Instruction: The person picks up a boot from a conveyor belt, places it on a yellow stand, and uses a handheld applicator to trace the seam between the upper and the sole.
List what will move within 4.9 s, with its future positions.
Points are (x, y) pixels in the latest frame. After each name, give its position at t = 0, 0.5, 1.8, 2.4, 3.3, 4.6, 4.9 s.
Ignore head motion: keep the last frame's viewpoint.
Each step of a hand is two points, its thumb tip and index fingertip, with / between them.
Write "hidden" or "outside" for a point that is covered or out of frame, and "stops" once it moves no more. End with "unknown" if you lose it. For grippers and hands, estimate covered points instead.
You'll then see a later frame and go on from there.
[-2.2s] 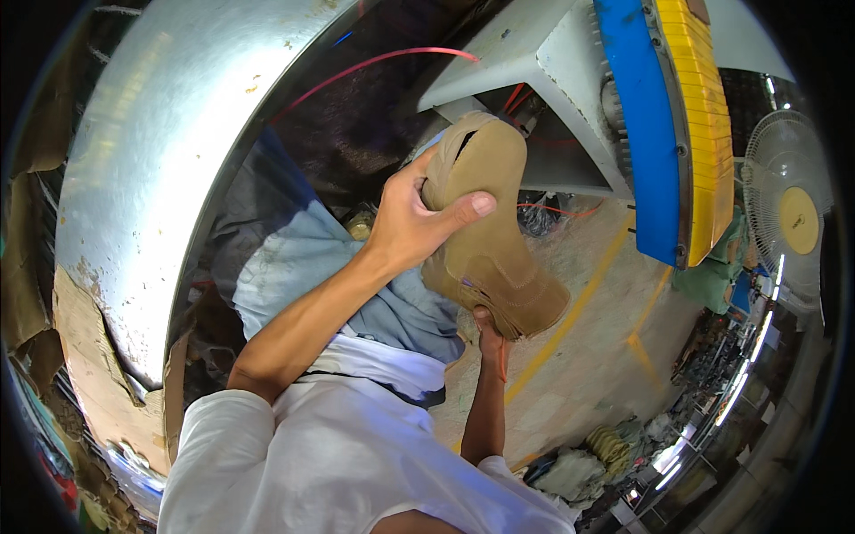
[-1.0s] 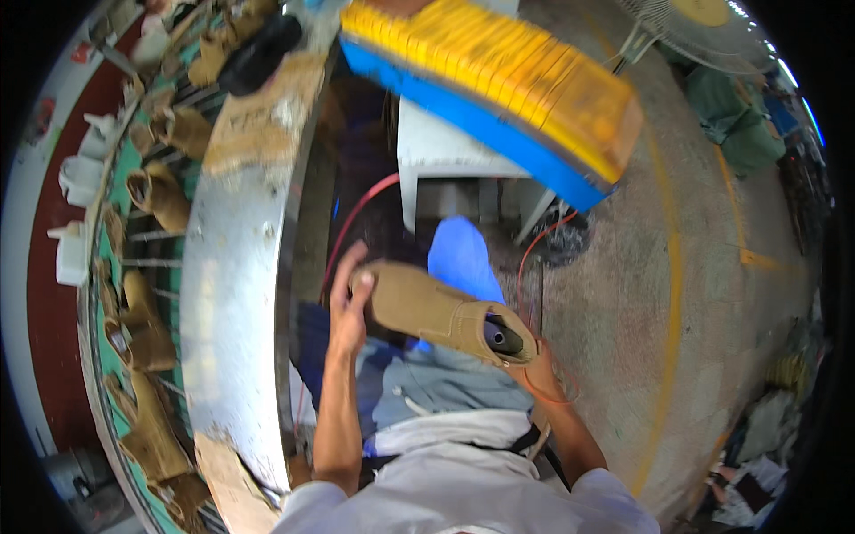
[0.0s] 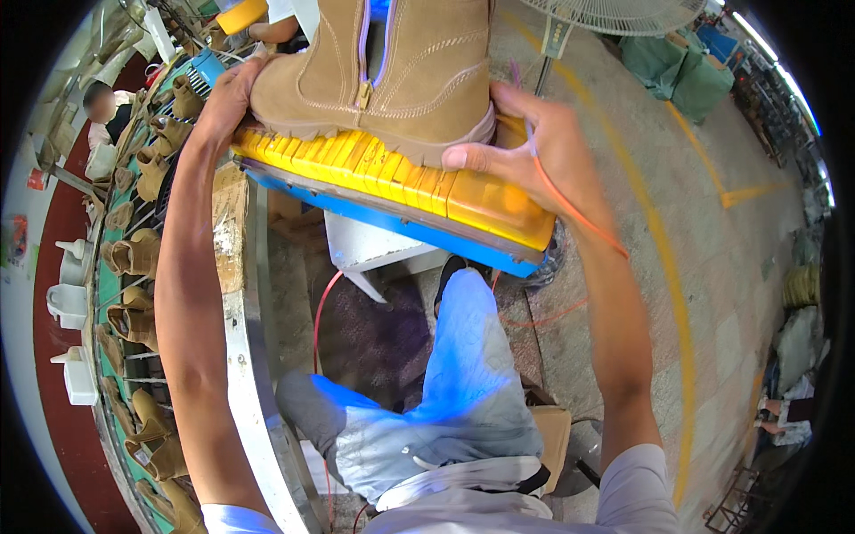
tan suede boot: (387, 73) (382, 74) (383, 259) (412, 242) (351, 223) (338, 119) (322, 136)
brown rubber sole: (374, 138) (362, 139) (385, 300) (404, 277) (353, 271) (333, 148) (314, 151)
yellow and blue swivel stand: (401, 194) (401, 194) (401, 194) (417, 271) (367, 286) (374, 183) (373, 178)
purple applicator pen with orange tube: hidden hidden (487, 390) (543, 366) (462, 359) (400, 176) (414, 177)
left hand: (261, 49)/(286, 61) (261, 64)/(280, 83) (527, 339)/(539, 301) (542, 338)/(544, 298) (379, 339)/(363, 309) (303, 218)/(213, 190) (298, 214)/(212, 184)
right hand: (448, 161)/(465, 88) (459, 139)/(466, 96) (499, 396)/(469, 355) (529, 354)/(514, 312) (450, 367)/(421, 319) (392, 171)/(367, 158) (404, 169)/(388, 148)

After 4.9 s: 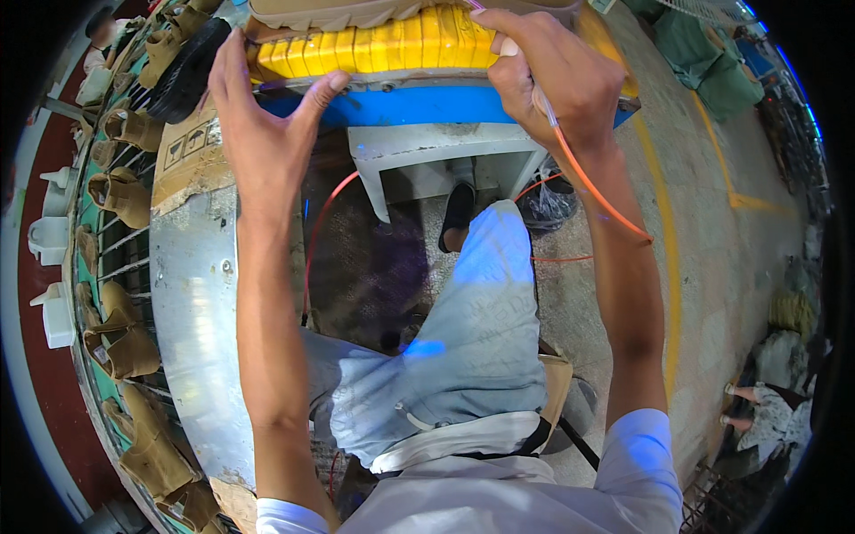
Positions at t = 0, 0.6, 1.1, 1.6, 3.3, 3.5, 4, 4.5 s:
tan suede boot: (387, 5) outside outside outside outside outside outside outside
brown rubber sole: (374, 19) (499, 29) (489, 28) (457, 36) (444, 22) (444, 37) (446, 9) (490, 32)
yellow and blue swivel stand: (427, 67) (460, 85) (452, 72) (461, 99) (455, 76) (449, 80) (445, 55) (452, 60)
purple applicator pen with orange tube: (512, 56) (581, 79) (608, 59) (592, 56) (582, 67) (627, 88) (675, 105) hidden
left hand: (342, 78)/(243, 29) (399, 63)/(354, 30) (551, 182)/(574, 163) (407, 170)/(433, 151) (268, 30)/(295, 18) (275, 10)/(304, 6) (301, 81)/(303, 53) outside
right hand: (501, 46)/(491, 18) (572, 60)/(547, 32) (600, 39)/(559, 22) (585, 36)/(538, 22) (583, 56)/(570, 31) (623, 87)/(613, 55) (694, 104)/(660, 64) (534, 20)/outside

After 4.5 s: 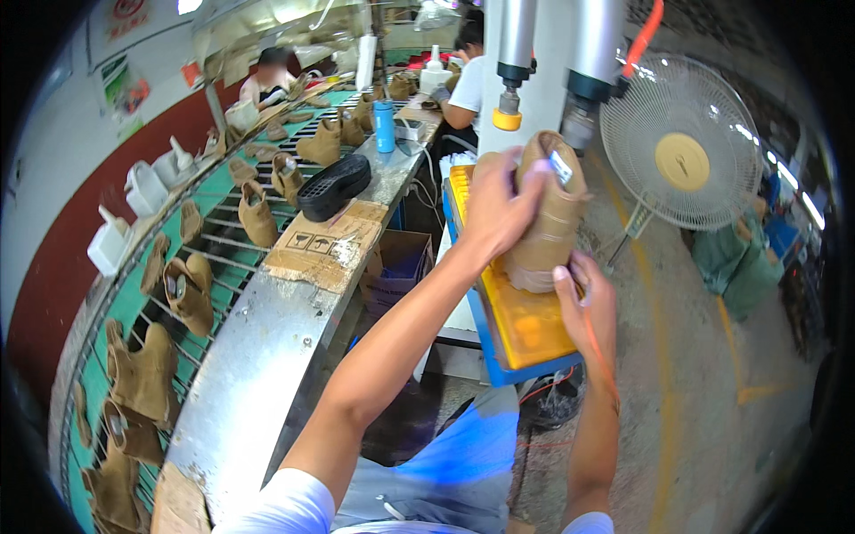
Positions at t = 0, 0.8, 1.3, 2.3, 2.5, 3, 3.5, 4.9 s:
tan suede boot: (545, 211) (224, 317) (222, 310) (233, 310) (231, 307) (236, 235) (251, 222) (251, 222)
tan suede boot: (143, 374) (143, 374) (143, 374) (143, 374) (143, 374) (143, 374) (143, 374) (158, 338)
brown rubber sole: (532, 278) (518, 223) (530, 226) (526, 230) (527, 231) (524, 230) (410, 339) hidden
brown rubber sole: (115, 340) (115, 340) (115, 340) (115, 340) (115, 340) (115, 340) (115, 340) (125, 314)
yellow and blue swivel stand: (514, 287) (514, 287) (514, 287) (514, 287) (514, 287) (514, 287) (483, 255) (523, 266)
left hand: (549, 172)/(527, 159) (197, 287)/(222, 289) (197, 292)/(220, 283) (204, 302)/(213, 294) (205, 326)/(204, 313) (252, 253)/(229, 245) (328, 301)/(367, 305) (175, 367)/(145, 369)
right hand: (562, 272)/(572, 244) (558, 280)/(584, 247) (571, 285)/(598, 251) (565, 285)/(594, 252) (566, 287)/(595, 254) (568, 282)/(593, 252) (498, 375)/(526, 299) (586, 276)/(583, 263)

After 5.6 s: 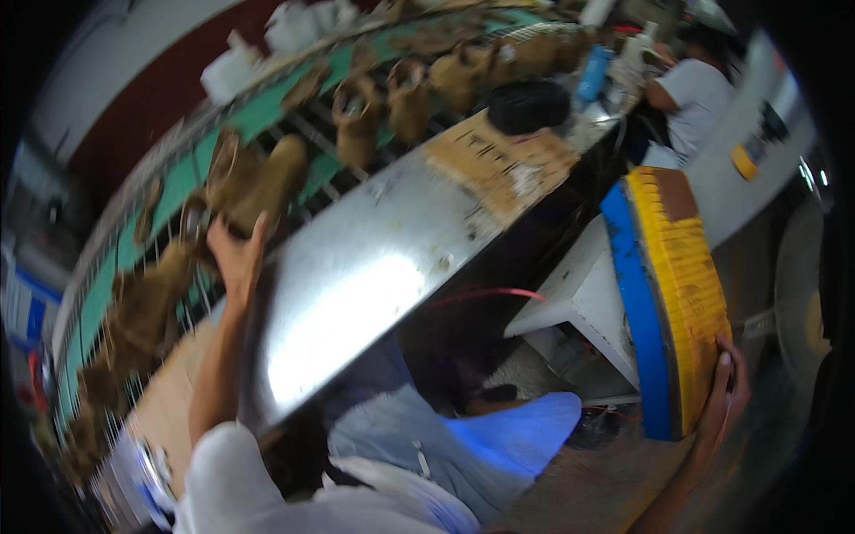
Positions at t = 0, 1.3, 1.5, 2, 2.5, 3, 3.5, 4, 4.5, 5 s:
tan suede boot: (256, 184) (414, 312) (414, 301) (564, 387) (554, 413) (558, 442) (551, 434) (535, 443) (518, 434) (581, 409)
brown rubber sole: (224, 154) (338, 240) (335, 277) (472, 329) (514, 427) (522, 423) (515, 409) (505, 413) hidden hidden
left hand: (259, 220)/(220, 213) (377, 381)/(350, 338) (319, 281)/(340, 286) (473, 317)/(501, 309) (517, 390)/(547, 393) (537, 410)/(545, 419) (540, 410)/(545, 391) (540, 400)/(542, 371) (520, 382)/(529, 362) (552, 319)/(565, 311)
right hand: (726, 355)/(723, 338) (364, 371)/(418, 316) (399, 348)/(425, 315) (551, 459)/(585, 428) (547, 464)/(570, 455) (544, 492)/(556, 489) (528, 494)/(557, 485) (507, 507)/(549, 496) (508, 507)/(529, 491) (581, 473)/(603, 458)

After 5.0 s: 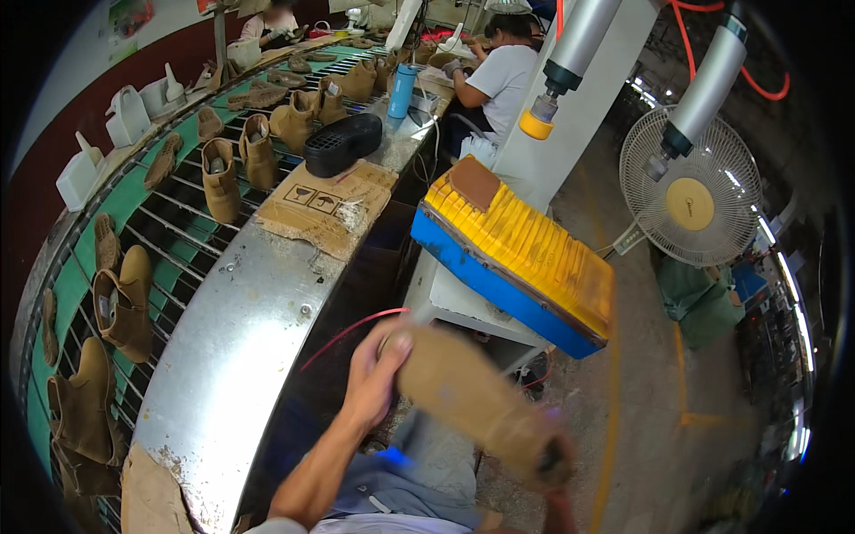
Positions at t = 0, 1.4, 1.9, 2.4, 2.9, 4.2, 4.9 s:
tan suede boot: (478, 398) (551, 206) (546, 209) (542, 219) (547, 304) (565, 288) (535, 291)
brown rubber sole: hidden (514, 231) (506, 235) (514, 262) (531, 333) (533, 317) (512, 330)
yellow and blue swivel stand: (518, 256) (518, 256) (518, 256) (516, 292) (513, 337) (505, 318) (495, 335)
purple applicator pen with orange tube: hidden hidden hidden hidden (620, 393) (607, 413) (579, 407)
left hand: (404, 339)/(415, 324) (474, 125)/(475, 139) (457, 131)/(458, 137) (453, 216)/(446, 191) (499, 394)/(535, 377) (554, 420)/(575, 393) (488, 389)/(522, 371)
right hand: (520, 442)/(532, 420) (581, 272)/(591, 238) (577, 279)/(584, 249) (614, 343)/(603, 325) (627, 403)/(617, 376) (608, 399)/(601, 381) (579, 403)/(573, 380)

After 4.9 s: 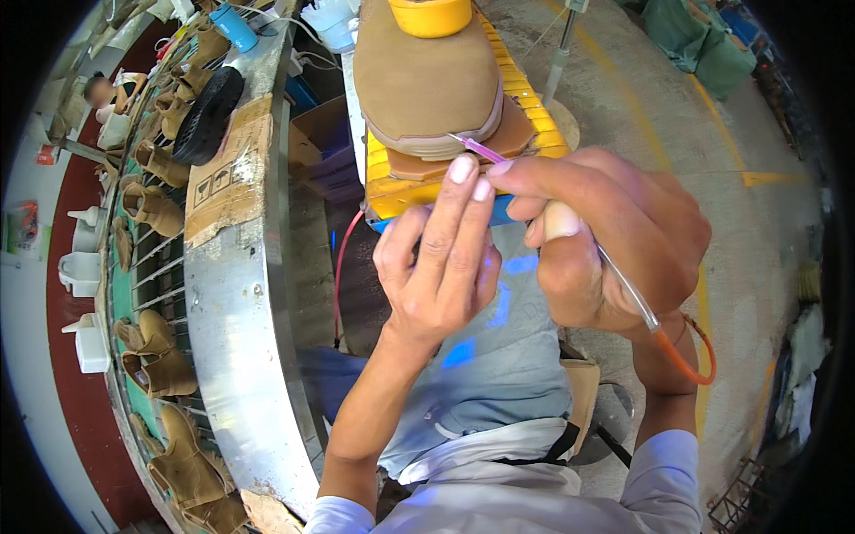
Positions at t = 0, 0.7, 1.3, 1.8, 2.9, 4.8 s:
tan suede boot: (427, 80) (353, 66) (376, 13) (374, 22) (435, 3) outside
brown rubber sole: (434, 144) (382, 102) (363, 49) (369, 44) (443, 47) (413, 26)
yellow and blue swivel stand: (454, 160) (404, 130) (413, 94) (420, 87) (443, 94) (449, 78)
purple applicator pen with orange tube: (561, 214) (408, 165) (430, 56) (468, 52) (554, 44) (543, 33)
left hand: (461, 234)/(479, 190) (310, 197)/(304, 161) (344, 118)/(247, 98) (334, 117)/(247, 96) (506, 173)/(525, 149) (304, 74)/(303, 58)
right hand: (556, 205)/(520, 168) (398, 167)/(376, 129) (435, 54)/(404, 38) (477, 48)/(446, 32) (536, 32)/(517, 30) (537, 24)/(519, 6)

